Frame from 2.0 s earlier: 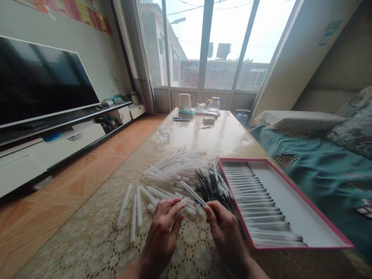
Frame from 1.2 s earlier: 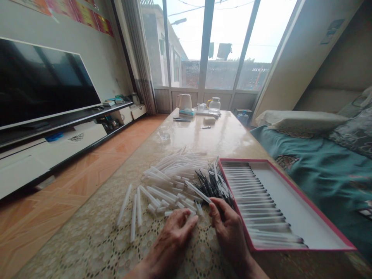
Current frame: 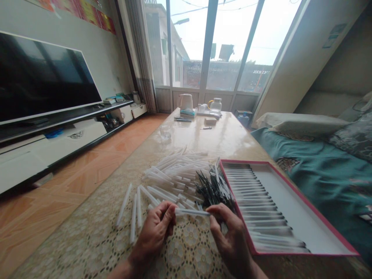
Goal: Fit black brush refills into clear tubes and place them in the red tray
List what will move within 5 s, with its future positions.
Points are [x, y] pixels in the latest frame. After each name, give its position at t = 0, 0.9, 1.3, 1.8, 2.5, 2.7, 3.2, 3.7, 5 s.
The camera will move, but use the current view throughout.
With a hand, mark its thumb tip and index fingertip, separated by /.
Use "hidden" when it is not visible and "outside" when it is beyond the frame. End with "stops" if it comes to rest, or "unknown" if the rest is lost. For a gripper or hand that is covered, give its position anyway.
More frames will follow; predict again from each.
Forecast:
clear plastic tube: [193, 212] [190, 225] [192, 219] [254, 205] hidden hidden hidden hidden hidden
short clear cap: [176, 210] [177, 220] [181, 212] [240, 199] hidden hidden hidden hidden hidden
left hand: [177, 206]/[176, 219] [182, 216]/[181, 227] [182, 213]/[184, 210] [180, 208]/[181, 203] [166, 200]/[165, 201] [160, 198]/[158, 199] [161, 199]/[161, 200] [188, 218]/[192, 212] [164, 202]/[166, 202]
right hand: [211, 217]/[207, 217] [197, 229]/[197, 245] [200, 221]/[200, 237] [264, 212]/[262, 214] [236, 213]/[234, 221] [207, 201]/[201, 203] [201, 202]/[200, 201] [213, 206]/[212, 211] [219, 208]/[213, 205]

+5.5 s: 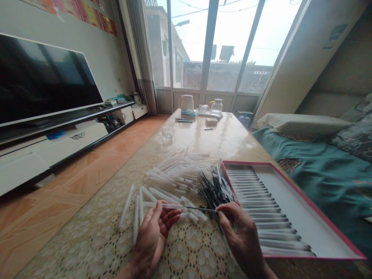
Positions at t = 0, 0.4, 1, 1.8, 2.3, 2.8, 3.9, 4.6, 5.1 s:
clear plastic tube: [164, 205] [170, 207] [173, 208] [177, 212] [180, 213] [182, 215] stops
thin black refill: [201, 208] [193, 210] hidden hidden hidden hidden hidden hidden hidden
left hand: [165, 203]/[167, 204] [172, 206]/[174, 205] [173, 210]/[175, 208] [181, 211]/[181, 210] [183, 213]/[183, 212] stops
right hand: [220, 213]/[217, 216] [214, 216]/[210, 221] [217, 220]/[209, 216] [204, 221]/[206, 225] [203, 220]/[203, 220] [207, 217]/[206, 235] [206, 219]/[207, 235] [207, 220]/[206, 232] [206, 219]/[206, 235]

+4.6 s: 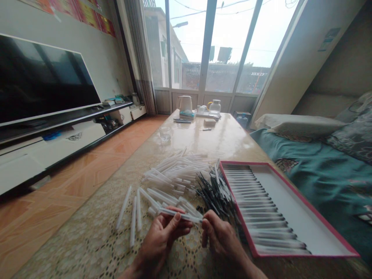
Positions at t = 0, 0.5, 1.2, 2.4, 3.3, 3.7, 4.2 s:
clear plastic tube: [180, 215] [180, 216] [180, 216] [199, 200] [195, 214] [194, 223] [195, 225]
short clear cap: hidden hidden hidden [183, 209] [178, 211] [182, 220] [184, 221]
left hand: [182, 215]/[183, 214] [182, 215]/[183, 214] [184, 216]/[184, 215] [183, 232]/[197, 225] [182, 211]/[181, 210] [186, 218]/[186, 218] [187, 222]/[188, 216]
right hand: [204, 220]/[204, 232] [204, 219]/[204, 235] [202, 219]/[205, 237] [212, 213]/[210, 219] [213, 219]/[209, 219] [205, 229]/[203, 230] [203, 230]/[204, 243]

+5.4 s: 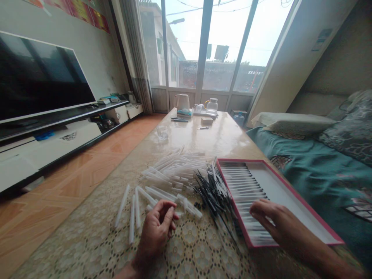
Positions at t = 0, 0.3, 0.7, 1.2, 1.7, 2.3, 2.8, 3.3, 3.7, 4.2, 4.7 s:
clear plastic tube: [122, 205] [122, 205] [122, 205] [122, 205] [124, 200] [168, 208] [158, 206] [179, 214] [172, 213] [174, 214] [179, 215]
left hand: [176, 208]/[176, 207] [162, 201]/[161, 198] [162, 200]/[165, 195] [157, 208]/[162, 205] [123, 202]/[118, 206] [170, 207]/[171, 206] [160, 203]/[161, 205] [177, 216]/[179, 214] [171, 215]/[173, 213] [177, 214]/[178, 213] [178, 213]/[180, 213]
right hand: [252, 213]/[254, 223] [209, 207]/[205, 215] [206, 211]/[203, 219] [209, 220]/[204, 226] [212, 214]/[210, 216] [213, 216]/[212, 219] [210, 225]/[207, 226] [221, 215]/[209, 209] [212, 211]/[201, 206] [206, 220]/[202, 219] [202, 221]/[202, 223]

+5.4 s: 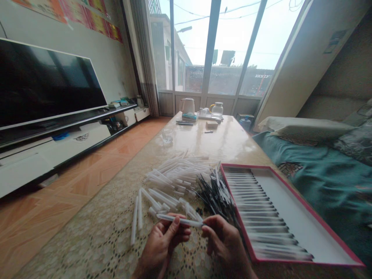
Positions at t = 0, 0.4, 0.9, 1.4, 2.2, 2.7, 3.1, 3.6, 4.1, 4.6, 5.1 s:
clear plastic tube: [180, 221] [181, 222] [181, 221] [181, 221] [182, 221] [181, 220] [182, 221] [183, 222] [182, 222] [198, 207] [203, 203]
left hand: [182, 219]/[184, 220] [184, 221]/[185, 221] [182, 218]/[184, 220] [183, 220]/[185, 220] [182, 219]/[185, 219] [183, 219]/[185, 219] [183, 219]/[186, 219] [185, 221]/[186, 221] [185, 221]/[183, 220] [182, 223]/[191, 206] [177, 224]/[190, 214]
right hand: [203, 226]/[203, 232] [207, 228]/[208, 243] [206, 228]/[207, 244] [204, 229]/[206, 244] [206, 226]/[204, 240] [206, 227]/[204, 234] [206, 228]/[205, 238] [207, 226]/[207, 245] [205, 226]/[208, 247] [213, 223]/[209, 228] [216, 220]/[213, 223]

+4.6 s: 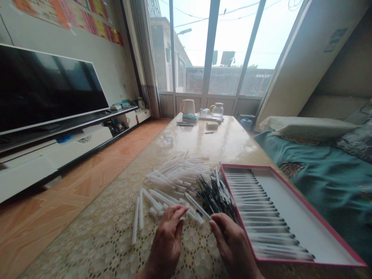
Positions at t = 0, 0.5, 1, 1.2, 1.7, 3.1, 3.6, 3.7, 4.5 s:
clear plastic tube: [198, 207] [203, 203] [205, 210] [202, 214] [197, 224] hidden hidden hidden hidden
short clear cap: hidden [186, 212] [181, 204] [182, 211] [183, 218] hidden hidden hidden hidden
left hand: [183, 223]/[191, 206] [177, 224]/[191, 214] [179, 212]/[182, 209] [177, 211]/[178, 210] [182, 215]/[183, 215] [177, 210]/[177, 208] [177, 209]/[177, 208] [176, 210]/[176, 209] [179, 221]/[184, 218]
right hand: [213, 223]/[209, 228] [216, 220]/[213, 223] [224, 220]/[219, 215] [223, 224]/[218, 219] [209, 232]/[205, 228] [277, 223]/[272, 224] [252, 210]/[250, 213] [237, 209]/[233, 213] [209, 218]/[207, 220]

